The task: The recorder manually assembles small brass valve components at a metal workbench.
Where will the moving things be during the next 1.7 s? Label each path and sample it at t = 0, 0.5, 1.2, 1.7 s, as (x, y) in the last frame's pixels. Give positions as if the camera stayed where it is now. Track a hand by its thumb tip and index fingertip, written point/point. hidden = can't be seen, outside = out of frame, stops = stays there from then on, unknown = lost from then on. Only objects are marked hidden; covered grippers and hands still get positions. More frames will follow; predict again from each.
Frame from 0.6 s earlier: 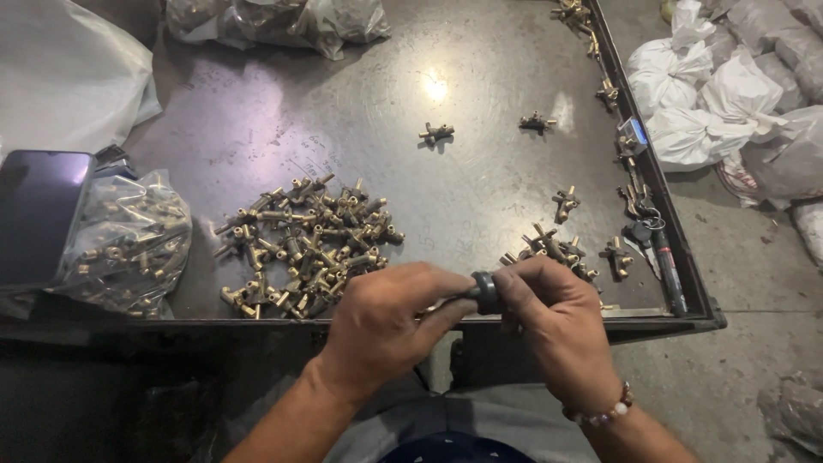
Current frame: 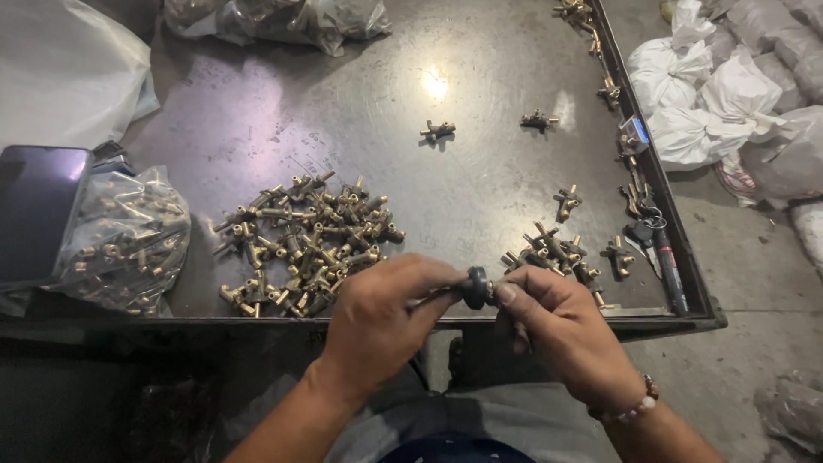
black knob tool: (475, 288) (396, 260) (403, 275) (434, 270)
small brass valve: (509, 309) (423, 219) hidden hidden
small brass valve: (438, 131) (438, 131) (437, 178) (466, 275)
left hand: (457, 300)/(461, 275) (389, 275)/(381, 260) (392, 287)/(385, 271) (422, 281)/(418, 263)
right hand: (505, 292)/(494, 299) (467, 206)/(460, 177) (446, 179)/(449, 168) (489, 258)/(471, 261)

